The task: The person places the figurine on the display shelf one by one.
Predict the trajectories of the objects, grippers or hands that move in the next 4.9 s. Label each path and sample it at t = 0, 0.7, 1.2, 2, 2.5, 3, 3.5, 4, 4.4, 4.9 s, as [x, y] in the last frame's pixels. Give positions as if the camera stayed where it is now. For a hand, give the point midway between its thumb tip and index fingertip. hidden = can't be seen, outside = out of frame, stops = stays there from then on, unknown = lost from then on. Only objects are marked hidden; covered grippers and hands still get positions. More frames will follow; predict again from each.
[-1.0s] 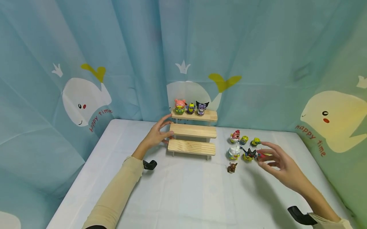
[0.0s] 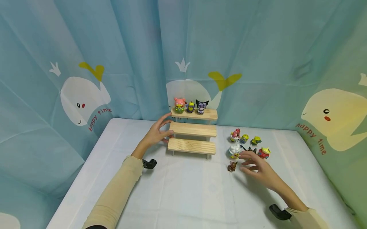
small brown animal figurine: [232, 167] [231, 166] [231, 167] [230, 167] [230, 167] [234, 164] [240, 152] [240, 147] [239, 140] [231, 126]
right hand: [247, 161] [240, 166] [240, 167] [238, 167] [238, 167] [241, 163] [248, 152] [251, 147] [248, 140] [239, 126]

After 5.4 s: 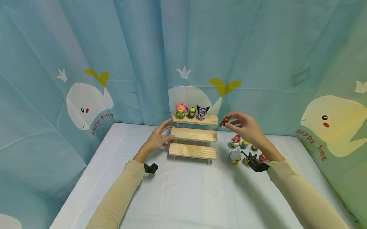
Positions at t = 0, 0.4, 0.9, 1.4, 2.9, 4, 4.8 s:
small brown animal figurine: [225, 122] [219, 118] [215, 116] stops
right hand: [232, 121] [226, 116] [222, 114] [219, 114] [219, 113] [235, 120] [252, 131]

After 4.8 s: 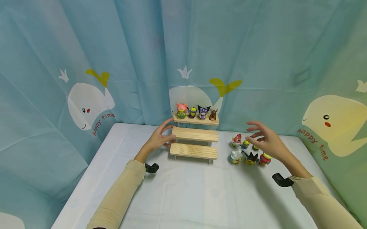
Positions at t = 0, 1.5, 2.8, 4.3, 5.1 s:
green alien figurine in red outfit: [265, 159] [265, 158] [265, 158] [271, 146] [266, 145]
right hand: [253, 131] [273, 156] [271, 158] [279, 146] [273, 145]

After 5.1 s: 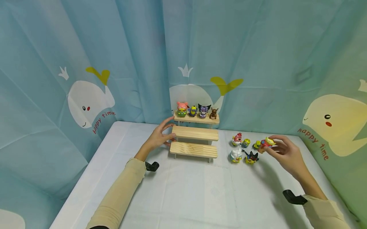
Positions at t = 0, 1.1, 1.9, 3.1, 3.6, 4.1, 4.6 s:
green alien figurine in red outfit: [266, 144] [235, 131] [205, 124] [179, 126] stops
right hand: [274, 144] [241, 129] [212, 123] [185, 125] stops

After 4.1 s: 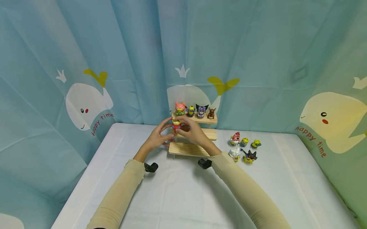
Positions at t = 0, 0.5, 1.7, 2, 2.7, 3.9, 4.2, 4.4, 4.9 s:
right hand: [181, 125] [182, 126] [198, 129] [203, 132] [205, 133] [210, 133] [211, 133] [214, 133] [215, 134]

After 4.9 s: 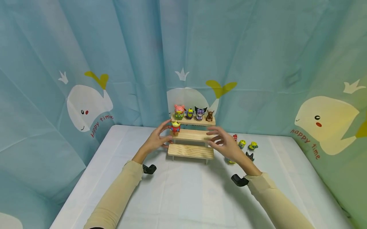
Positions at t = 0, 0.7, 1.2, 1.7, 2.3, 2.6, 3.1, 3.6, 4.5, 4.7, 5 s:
right hand: [214, 136] [192, 127] [182, 127] [182, 127] [183, 127] [188, 128] [210, 135] [238, 143] [256, 153] [257, 156] [255, 158]

